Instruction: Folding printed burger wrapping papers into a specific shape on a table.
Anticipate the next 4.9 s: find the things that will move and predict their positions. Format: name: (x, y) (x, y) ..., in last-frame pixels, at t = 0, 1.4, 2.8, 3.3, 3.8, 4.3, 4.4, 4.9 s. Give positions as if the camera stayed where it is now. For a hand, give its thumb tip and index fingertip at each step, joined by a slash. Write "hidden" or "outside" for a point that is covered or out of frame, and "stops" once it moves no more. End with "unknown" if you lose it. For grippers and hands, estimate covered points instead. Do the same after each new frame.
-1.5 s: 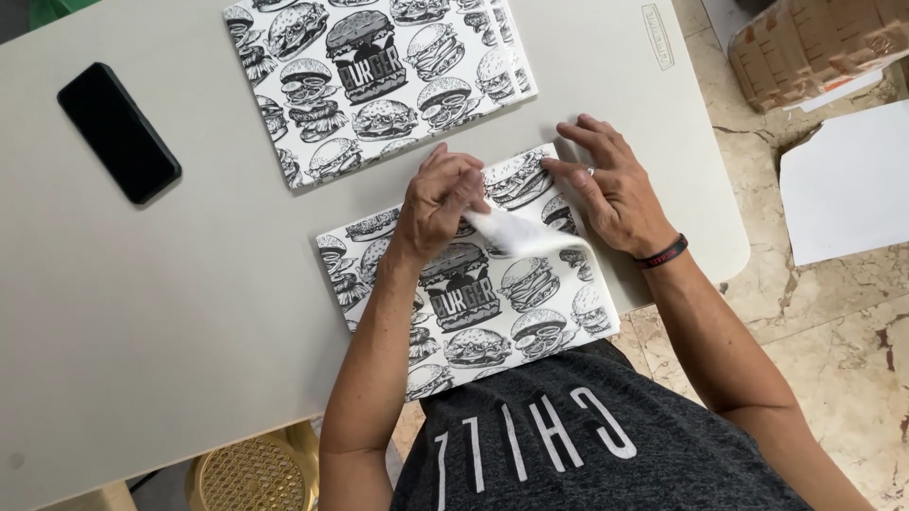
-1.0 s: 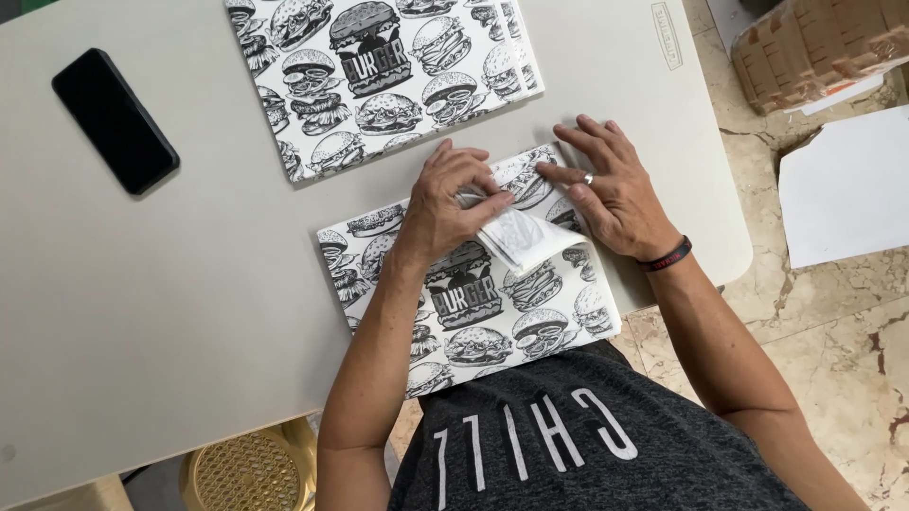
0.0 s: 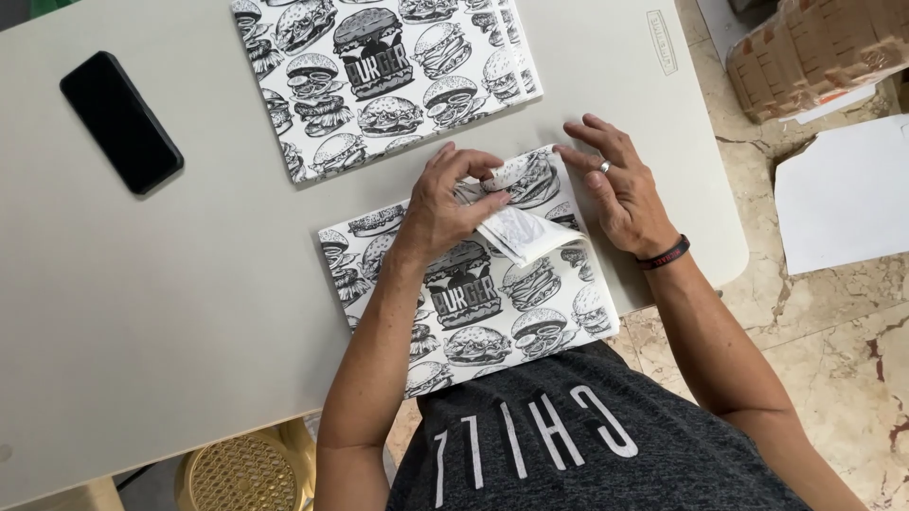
bunch of burger-print wrapping papers: (467, 277) (467, 276) (467, 275) (465, 283) (453, 294) (451, 315) (457, 318) (470, 268)
left hand: (509, 199)/(501, 168) (501, 186)/(488, 209) (493, 186)/(502, 175) (497, 200)/(501, 184) (420, 242)/(364, 175) (327, 344)/(261, 304) (323, 346)/(305, 316) (346, 322)/(356, 316)
right hand: (591, 175)/(555, 148) (567, 178)/(542, 167) outside (587, 242)/(599, 163) (522, 254)/(530, 256) (550, 240)/(549, 241) (560, 236)/(560, 237) (582, 266)/(570, 247)

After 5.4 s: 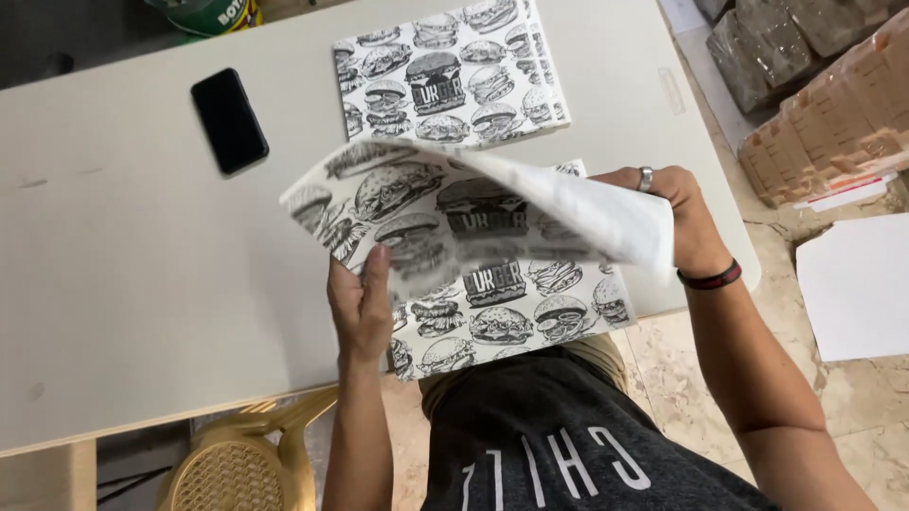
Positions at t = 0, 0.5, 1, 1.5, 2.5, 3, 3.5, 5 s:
bunch of burger-print wrapping papers: (486, 213) (500, 272) (474, 159) (438, 52) (442, 71) (447, 73) stops
left hand: (379, 245)/(379, 214) (410, 284)/(398, 266) (353, 187)/(355, 183) (339, 62)/(340, 60) (337, 120)/(346, 109) (347, 120)/(349, 110) (350, 123)/(350, 110) (525, 177)/(520, 164)
right hand: (592, 217)/(583, 194) (567, 237)/(576, 233) (598, 114)/(597, 118) (530, 6)/(540, 11) (524, 34)/(534, 34) (528, 33)/(540, 33) (540, 38)/(546, 35) (567, 193)/(567, 157)

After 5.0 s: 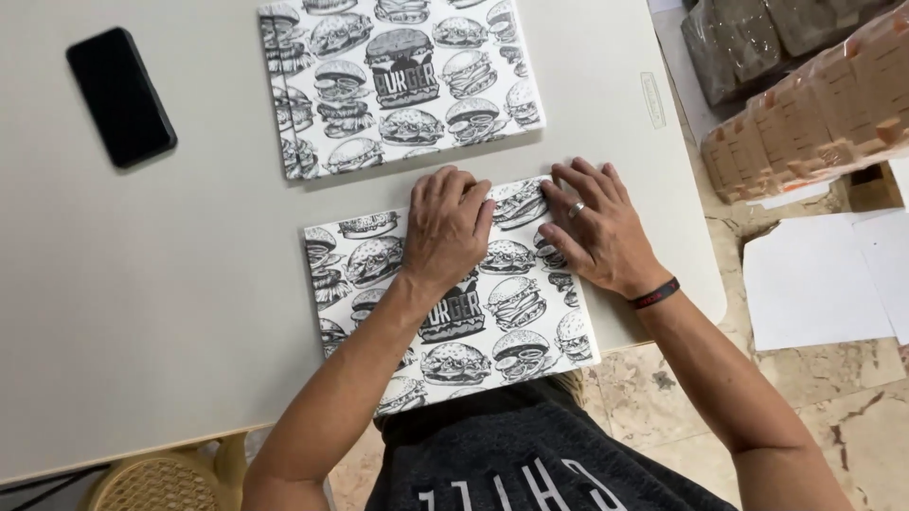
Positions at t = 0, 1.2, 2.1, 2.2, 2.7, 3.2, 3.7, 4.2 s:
left hand: (492, 200)/(487, 183) (499, 207)/(490, 210) (487, 212)/(493, 203) (484, 213)/(490, 200) (472, 214)/(471, 222) (492, 217)/(462, 234) (491, 217)/(489, 190) (479, 216)/(474, 227)
right hand: (539, 227)/(541, 182) (548, 219)/(528, 186) (566, 215)/(537, 187) (558, 212)/(538, 188) (567, 208)/(564, 155) (570, 212)/(557, 165) (550, 236)/(523, 192) (565, 217)/(540, 190)

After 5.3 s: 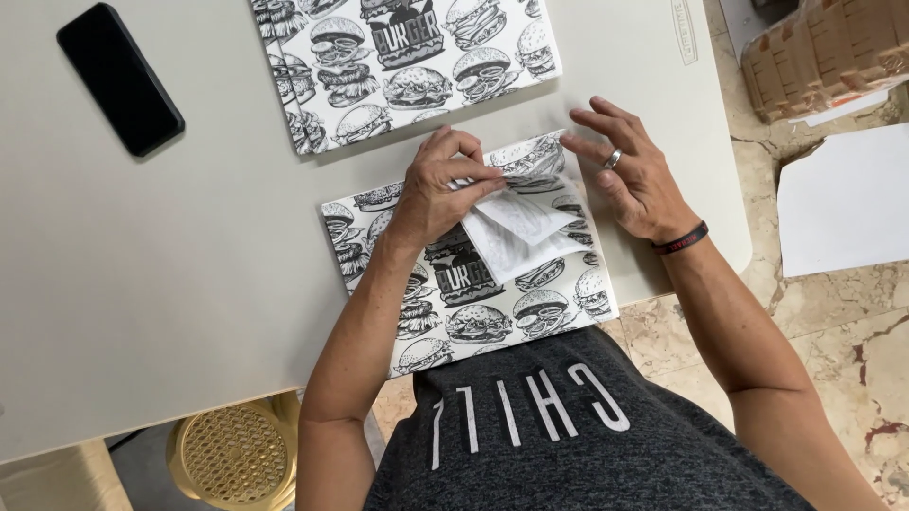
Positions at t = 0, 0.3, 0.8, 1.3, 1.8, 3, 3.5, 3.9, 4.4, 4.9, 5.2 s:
left hand: (504, 187)/(500, 177) (495, 181)/(495, 160) (469, 193)/(482, 184) (505, 190)/(497, 184) (507, 186)/(505, 149) (503, 182)/(499, 158) (496, 178)/(481, 201) (504, 182)/(495, 156) (500, 183)/(487, 175) (490, 180)/(501, 166) (482, 162)/(501, 160)
right hand: (602, 176)/(563, 140) (606, 171)/(569, 134) (580, 179)/(576, 145) (565, 181)/(553, 162) (573, 176)/(557, 144) (575, 186)/(543, 147) (583, 171)/(555, 146) (567, 185)/(538, 153) (585, 190)/(564, 170) (564, 176)/(558, 184) (567, 204)/(563, 209)

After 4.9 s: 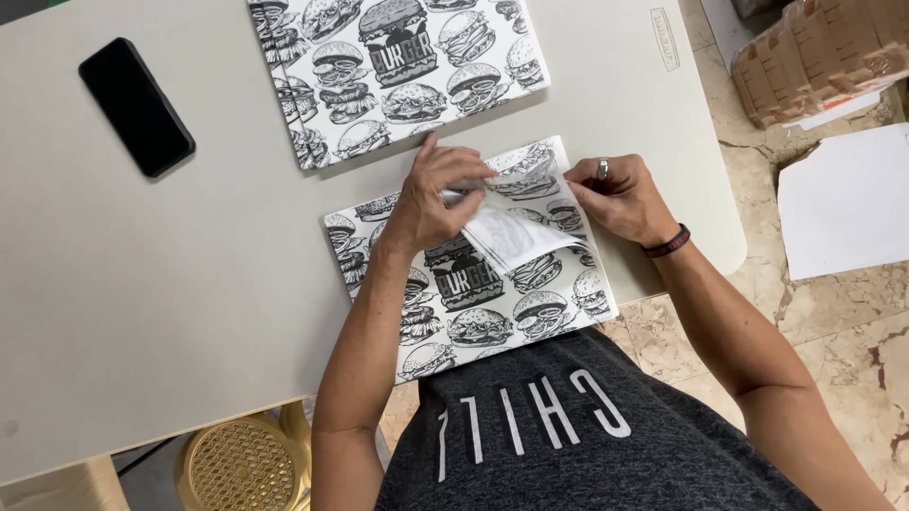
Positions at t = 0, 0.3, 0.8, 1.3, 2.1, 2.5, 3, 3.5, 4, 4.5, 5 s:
left hand: (486, 191)/(496, 177) (478, 173)/(496, 171) (483, 182)/(479, 211) (499, 200)/(491, 182) (488, 179)/(478, 208) (495, 191)/(492, 182) (494, 194)/(483, 186) (485, 188)/(497, 175) (478, 193)/(487, 189) (469, 169)/(475, 203) (495, 192)/(474, 199)
right hand: (556, 184)/(551, 192) (561, 211)/(557, 216) (573, 177)/(562, 160) (560, 184)/(545, 158) (578, 175)/(547, 151) (559, 185)/(539, 163) (581, 181)/(554, 142) (559, 185)/(557, 181) (558, 193)/(571, 195) (576, 174)/(552, 157) (554, 190)/(535, 162)

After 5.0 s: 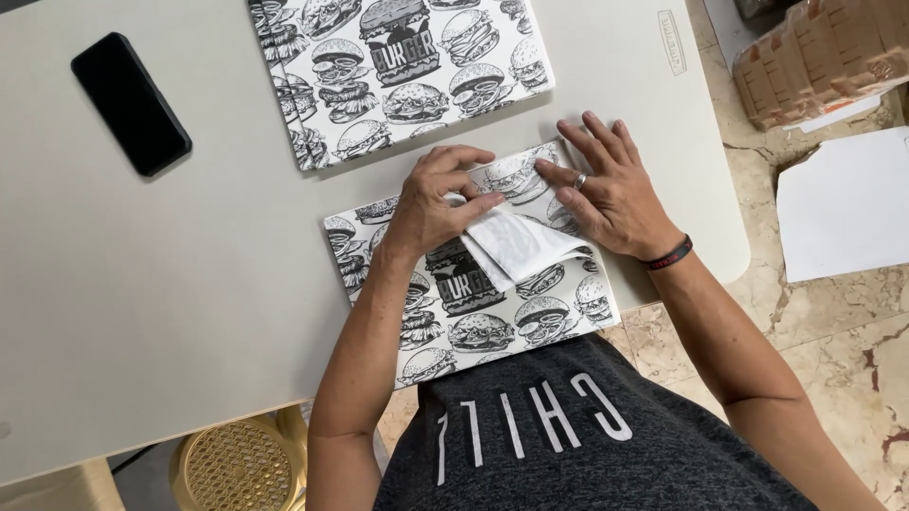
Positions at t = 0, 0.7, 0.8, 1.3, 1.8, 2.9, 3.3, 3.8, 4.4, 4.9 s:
left hand: (498, 196)/(476, 203) (500, 192)/(473, 210) (502, 195)/(472, 209) (489, 189)/(488, 155) (496, 188)/(470, 207) (497, 187)/(467, 206) (489, 181)/(480, 202) (498, 192)/(477, 210) (493, 183)/(481, 215) (496, 195)/(487, 164)
right hand: (558, 195)/(539, 166) (570, 180)/(550, 155) (567, 183)/(547, 156) (573, 185)/(545, 149) (565, 184)/(544, 158) (557, 198)/(535, 165) (583, 174)/(556, 141) (563, 188)/(540, 161) (574, 176)/(552, 154) (575, 178)/(553, 142)

